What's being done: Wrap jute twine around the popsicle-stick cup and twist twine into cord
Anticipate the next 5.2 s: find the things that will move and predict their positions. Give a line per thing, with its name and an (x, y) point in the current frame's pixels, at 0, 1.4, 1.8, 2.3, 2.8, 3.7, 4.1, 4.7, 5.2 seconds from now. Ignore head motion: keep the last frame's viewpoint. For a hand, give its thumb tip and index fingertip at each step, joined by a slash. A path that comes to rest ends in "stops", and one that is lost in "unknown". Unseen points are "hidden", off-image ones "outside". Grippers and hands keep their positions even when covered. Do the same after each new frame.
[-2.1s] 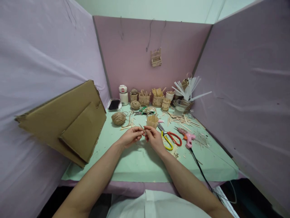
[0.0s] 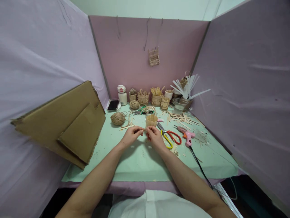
braided jute twine cord: (145, 130) (145, 131) (144, 130) (144, 130) (144, 131) (141, 138) (144, 129) stops

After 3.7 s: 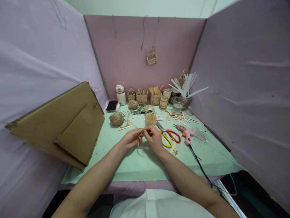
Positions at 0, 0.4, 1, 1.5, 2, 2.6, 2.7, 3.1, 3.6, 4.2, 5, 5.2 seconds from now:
braided jute twine cord: (140, 137) (143, 129) (144, 129) (143, 130) (146, 132) (142, 130) stops
right hand: (145, 130)/(144, 132) (145, 129)/(144, 132) (149, 125)/(148, 127) (145, 127)/(144, 130) (148, 126)/(148, 129) (144, 132)/(142, 129) (145, 131)/(142, 130) (146, 128)/(145, 131) (145, 128)/(144, 131) (144, 129)/(143, 128) (144, 129)/(145, 129) (144, 129)/(146, 131)

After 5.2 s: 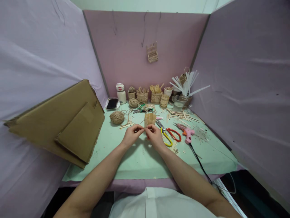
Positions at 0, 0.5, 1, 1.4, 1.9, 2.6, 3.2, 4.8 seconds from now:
braided jute twine cord: (144, 128) (144, 128) (144, 128) (144, 127) (145, 128) (145, 127) (146, 128) (139, 137)
left hand: (144, 130)/(144, 130) (143, 128)/(143, 129) (143, 128)/(143, 130) (144, 128)/(143, 129) (144, 129)/(145, 130) (145, 129)/(145, 131) (143, 130)/(143, 132) (120, 118)/(117, 110)
right hand: (145, 128)/(146, 129) (145, 127)/(145, 130) (145, 127)/(145, 131) (146, 128)/(144, 128) (146, 128)/(145, 129) (146, 127)/(145, 128) (151, 124)/(152, 125) (143, 128)/(141, 130)

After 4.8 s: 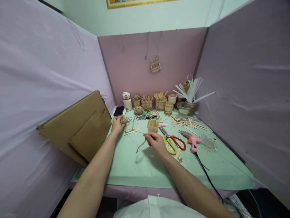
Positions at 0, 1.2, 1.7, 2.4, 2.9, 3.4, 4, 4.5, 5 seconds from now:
large jute twine ball: (121, 121) (114, 124) (115, 125) stops
popsicle-stick cup: (153, 127) (153, 127) (153, 127) (155, 128) (142, 118) (143, 115) stops
braided jute twine cord: (142, 144) hidden hidden (254, 189) (223, 175) (178, 159) (149, 125) (151, 129) (149, 130)
left hand: (125, 124)/(123, 116) (107, 121)/(113, 119) unknown

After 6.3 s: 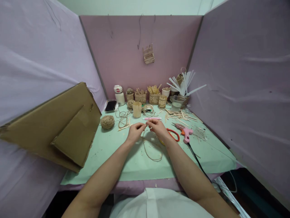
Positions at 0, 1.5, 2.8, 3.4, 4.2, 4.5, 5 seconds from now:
left hand: (146, 124)/(146, 128) (144, 122)/(144, 123) stops
right hand: (147, 122)/(147, 124) (150, 119)/(149, 117) (148, 123)/(145, 121) (147, 124)/(146, 124) stops

